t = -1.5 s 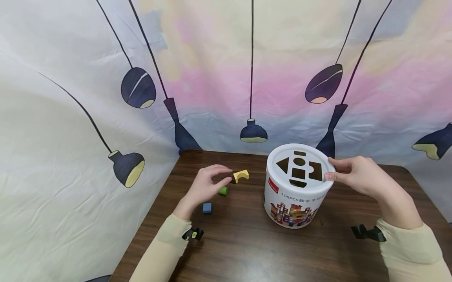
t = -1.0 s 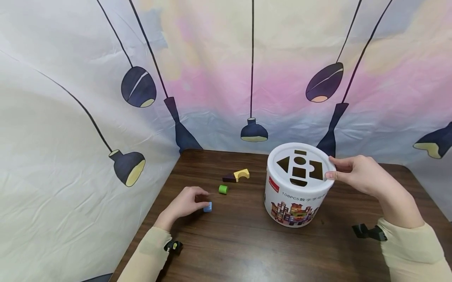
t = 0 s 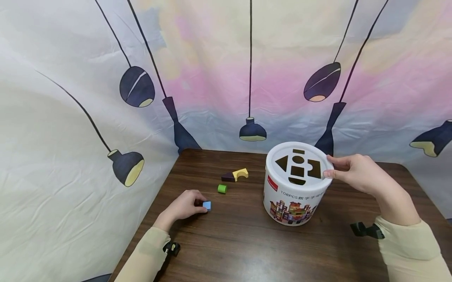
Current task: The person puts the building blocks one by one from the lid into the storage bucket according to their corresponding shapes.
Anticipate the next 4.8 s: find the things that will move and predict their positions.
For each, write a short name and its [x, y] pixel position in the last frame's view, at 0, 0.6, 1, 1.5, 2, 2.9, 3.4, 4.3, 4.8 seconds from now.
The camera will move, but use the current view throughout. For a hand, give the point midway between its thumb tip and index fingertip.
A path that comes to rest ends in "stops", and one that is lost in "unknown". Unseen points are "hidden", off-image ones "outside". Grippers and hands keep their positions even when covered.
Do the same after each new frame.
small blue block: [207, 205] [207, 205] [206, 206] [206, 204] [208, 202] [218, 185] [238, 169] [273, 153] [280, 151]
left hand: [201, 207] [201, 208] [201, 208] [202, 207] [203, 204] [215, 188] [235, 171] [268, 154] [275, 152]

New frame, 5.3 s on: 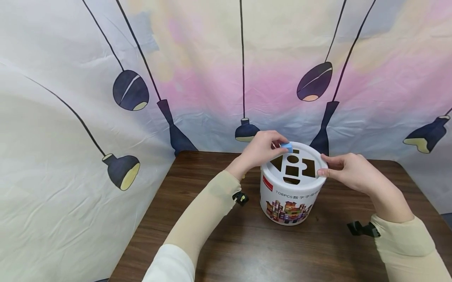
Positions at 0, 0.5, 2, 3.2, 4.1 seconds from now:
left hand: [284, 148] [291, 147] [281, 148] [217, 189] [217, 193]

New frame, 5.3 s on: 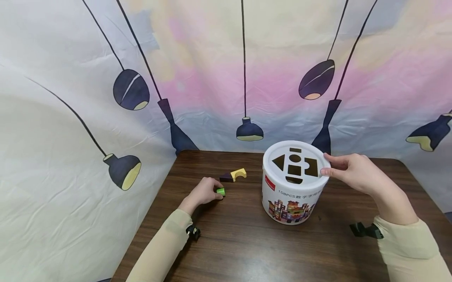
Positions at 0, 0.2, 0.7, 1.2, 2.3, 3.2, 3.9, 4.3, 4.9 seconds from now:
green cylinder block: [221, 192] [221, 192] [222, 187] [237, 169] [288, 151] [295, 155] hidden hidden hidden
left hand: [218, 194] [218, 194] [220, 188] [234, 171] [285, 152] [293, 155] [291, 155] [285, 148] [234, 159]

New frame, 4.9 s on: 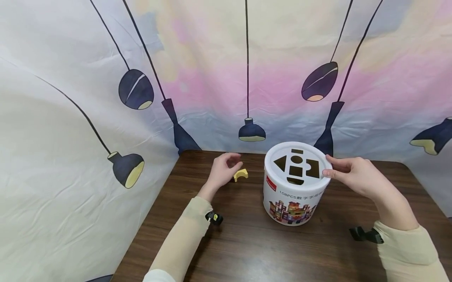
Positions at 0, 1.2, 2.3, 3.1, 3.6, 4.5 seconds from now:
dark brown triangular block: hidden [230, 179] [228, 181] [241, 164] [250, 156] [274, 158]
left hand: [236, 160] [224, 181] [224, 184] [237, 166] [247, 159] [271, 160]

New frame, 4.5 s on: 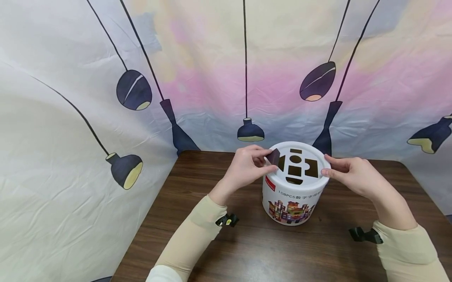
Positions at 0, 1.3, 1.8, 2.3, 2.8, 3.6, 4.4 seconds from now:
left hand: [270, 160] [278, 162] [267, 156] [235, 167] [238, 172] [243, 175] [234, 175]

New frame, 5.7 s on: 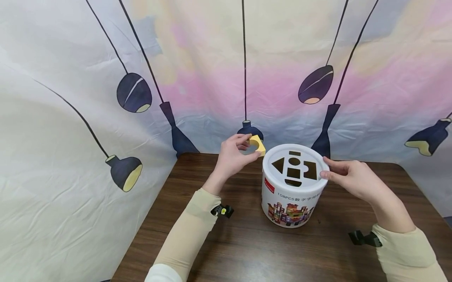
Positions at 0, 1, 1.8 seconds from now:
yellow arch block: [258, 144] [312, 164] [314, 165]
left hand: [252, 145] [304, 162] [305, 163]

